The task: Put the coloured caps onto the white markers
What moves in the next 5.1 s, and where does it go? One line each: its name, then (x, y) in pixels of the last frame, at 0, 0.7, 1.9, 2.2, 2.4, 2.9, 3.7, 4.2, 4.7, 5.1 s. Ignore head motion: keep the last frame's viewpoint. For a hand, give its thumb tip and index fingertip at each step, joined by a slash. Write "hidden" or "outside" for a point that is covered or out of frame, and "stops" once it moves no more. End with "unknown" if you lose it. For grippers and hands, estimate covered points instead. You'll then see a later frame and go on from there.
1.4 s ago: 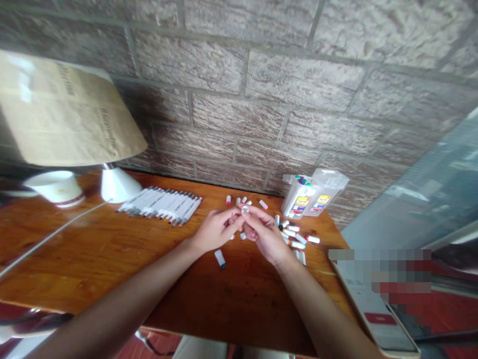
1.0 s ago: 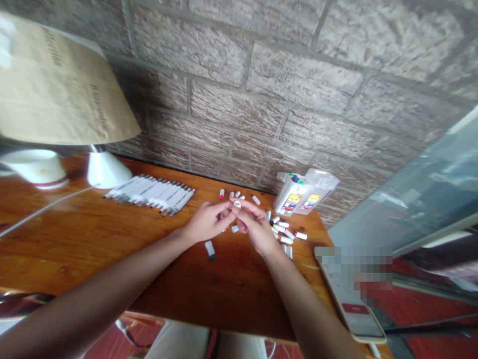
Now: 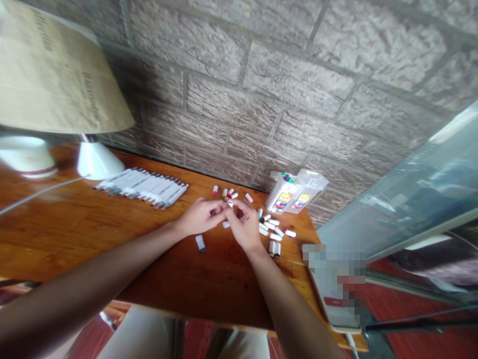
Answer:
white marker cap with grey tip: (231, 204) (230, 205) (231, 204) (231, 204) (230, 204) (229, 207) (229, 207) (227, 216) stops
left hand: (228, 211)/(217, 218) (228, 211)/(216, 219) (227, 211)/(216, 218) (226, 211)/(216, 218) (226, 212)/(216, 218) (225, 215)/(217, 220) (224, 216)/(217, 221) (221, 221)/(213, 224) stops
right hand: (225, 204)/(222, 203) (226, 204)/(222, 204) (225, 204)/(222, 204) (225, 204)/(221, 204) (225, 204)/(221, 205) (223, 207)/(221, 211) (223, 208)/(220, 213) (220, 213)/(220, 219) stops

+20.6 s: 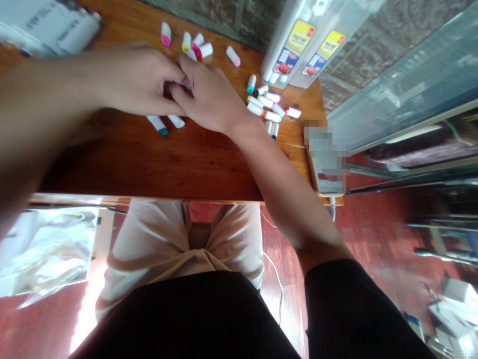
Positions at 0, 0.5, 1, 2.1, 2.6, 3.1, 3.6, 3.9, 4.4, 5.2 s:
white marker cap with grey tip: (188, 84) (192, 87) (197, 90) stops
left hand: (179, 103)/(170, 104) (178, 106)/(168, 108) (190, 110)/(180, 113) (192, 110)/(189, 115) (191, 109)/(187, 115) (191, 109)/(191, 114) (191, 110)/(188, 114) (192, 116)/(192, 117) (192, 116)/(197, 118) (192, 113)/(191, 116)
right hand: (171, 84)/(175, 92) (171, 90)/(171, 87) (178, 90)/(181, 95) (178, 93)/(179, 93) (179, 92)/(179, 93) (179, 92)/(178, 92) (177, 91)/(176, 91) (178, 94)/(179, 94) stops

